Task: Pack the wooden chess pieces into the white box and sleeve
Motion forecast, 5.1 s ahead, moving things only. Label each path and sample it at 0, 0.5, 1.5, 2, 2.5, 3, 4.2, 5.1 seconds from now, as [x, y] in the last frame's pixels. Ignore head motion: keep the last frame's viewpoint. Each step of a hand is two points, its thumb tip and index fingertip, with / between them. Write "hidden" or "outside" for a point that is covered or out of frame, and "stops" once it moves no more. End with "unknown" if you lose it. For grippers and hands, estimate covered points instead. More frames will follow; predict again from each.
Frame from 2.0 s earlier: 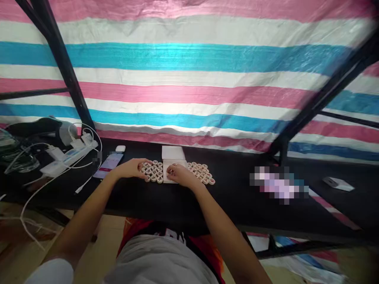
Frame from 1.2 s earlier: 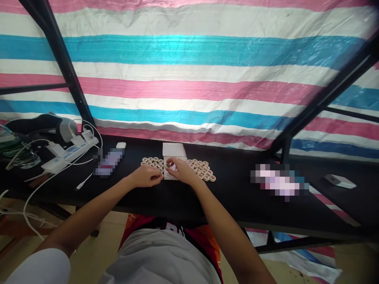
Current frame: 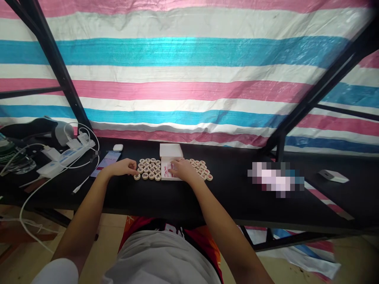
folded white sheet with red print: [169, 170] [170, 171] [171, 170] [171, 167] [205, 154] [196, 155] [191, 154] [191, 154]
left hand: [140, 174]/[133, 173] [142, 173]/[134, 174] [142, 171]/[135, 174] [142, 171]/[134, 173] [145, 152]/[143, 154] [144, 152]/[144, 153] [158, 157]/[162, 151] [148, 155]/[148, 156]
right hand: [169, 170]/[171, 165] [169, 170]/[172, 167] [171, 170]/[170, 165] [173, 165]/[169, 165] [207, 154]/[207, 149] [206, 156]/[203, 153] [183, 157]/[179, 154] [202, 161]/[201, 160]

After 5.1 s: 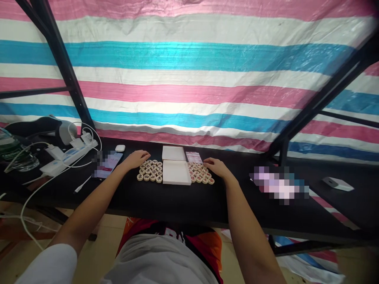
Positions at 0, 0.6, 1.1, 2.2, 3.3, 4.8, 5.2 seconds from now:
round wooden chess piece: hidden hidden [176, 163] [167, 165] stops
round wooden chess piece: hidden hidden hidden hidden [196, 157] [171, 164] [171, 164]
left hand: [150, 156]/[151, 157] [151, 156]/[151, 157] [154, 158]/[155, 159] [165, 173]/[167, 171] [152, 155]/[153, 158] [162, 167]/[162, 168] [148, 157]/[147, 158]
right hand: [205, 164]/[204, 163] [206, 164]/[206, 163] [178, 165]/[176, 164] [195, 164]/[195, 165] [193, 160]/[193, 159] [202, 165]/[202, 164] [200, 163]/[199, 164]

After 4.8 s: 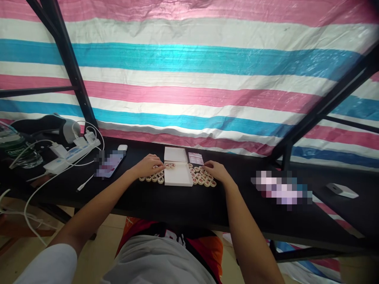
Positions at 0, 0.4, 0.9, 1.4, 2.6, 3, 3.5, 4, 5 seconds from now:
round wooden chess piece: hidden hidden [205, 163] [178, 165] stops
round wooden chess piece: hidden hidden hidden hidden hidden hidden hidden [193, 165] [185, 168]
left hand: [165, 167]/[164, 169] [150, 157]/[150, 158] [149, 157]/[150, 158] [151, 158]/[151, 158] [151, 157]/[152, 158] [152, 158]/[152, 158] [152, 158]/[152, 158] [152, 157]/[152, 158] [154, 159]/[155, 160]
right hand: [204, 166]/[204, 166] [202, 165]/[201, 166] [203, 163]/[204, 163] [182, 167]/[179, 167] [184, 165]/[182, 165] [184, 166]/[182, 166] [194, 170]/[190, 169] [193, 165]/[192, 165] [198, 168]/[196, 165]

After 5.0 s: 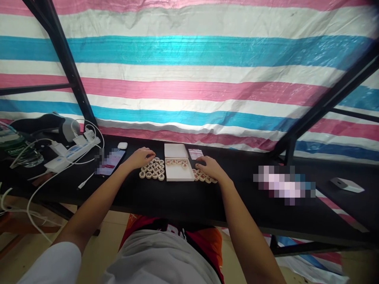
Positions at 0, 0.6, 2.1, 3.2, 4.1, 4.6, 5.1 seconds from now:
round wooden chess piece: hidden hidden hidden [203, 158] [175, 166] stops
round wooden chess piece: hidden hidden hidden hidden hidden [205, 163] [170, 167]
left hand: [153, 157]/[155, 157] [154, 158]/[156, 159] [170, 182]/[170, 180] [154, 157]/[155, 157] stops
right hand: [198, 165]/[196, 161] [190, 160]/[191, 159] [207, 165]/[209, 163] [201, 159]/[200, 155] [203, 166]/[205, 164] [204, 164]/[204, 163] [169, 170]/[169, 171]

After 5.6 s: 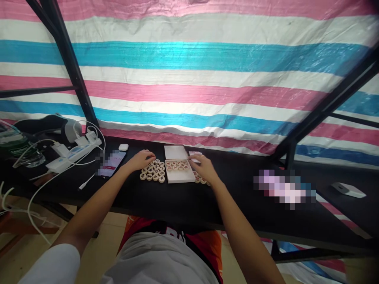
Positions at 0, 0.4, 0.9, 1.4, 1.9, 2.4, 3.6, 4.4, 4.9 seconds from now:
round wooden chess piece: hidden hidden [196, 167] [188, 170] stops
round wooden chess piece: hidden hidden hidden hidden hidden hidden [199, 170] [182, 169] [182, 171]
left hand: [155, 158]/[155, 159] [155, 158]/[155, 159] [154, 159]/[155, 159] [154, 158]/[155, 158] [154, 159]/[156, 159] [170, 183]/[170, 180] [158, 160]/[159, 161] stops
right hand: [189, 162]/[186, 160] [195, 173]/[192, 169] [196, 167]/[194, 167] [188, 173]/[188, 173] [186, 172]/[185, 171] [198, 175]/[197, 170] [198, 171]/[196, 170] [182, 171]/[181, 172] [208, 168]/[210, 168]

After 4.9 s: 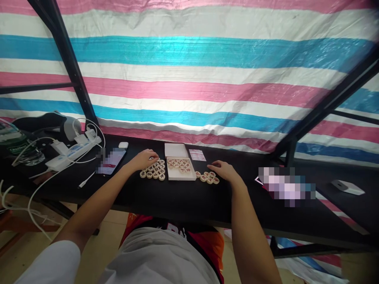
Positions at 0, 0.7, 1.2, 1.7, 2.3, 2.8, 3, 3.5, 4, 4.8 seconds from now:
round wooden chess piece: hidden [208, 167] [178, 169] stops
round wooden chess piece: hidden hidden hidden hidden hidden hidden hidden [206, 172] [175, 169] [172, 169]
left hand: [158, 159]/[159, 160] [158, 158]/[158, 159] [157, 158]/[157, 159] [158, 158]/[158, 159] [158, 159]/[159, 160] [159, 159]/[159, 160] [158, 159]/[159, 160] [159, 159]/[159, 161] [154, 158]/[154, 158] [149, 157]/[148, 157]
right hand: [209, 167]/[211, 167] [208, 167]/[207, 166] [179, 171]/[178, 170] [178, 170]/[178, 171] [179, 171]/[179, 172] [182, 168]/[180, 168] [198, 164]/[198, 163] [204, 171]/[209, 171] [178, 169]/[177, 171] [189, 162]/[187, 163]

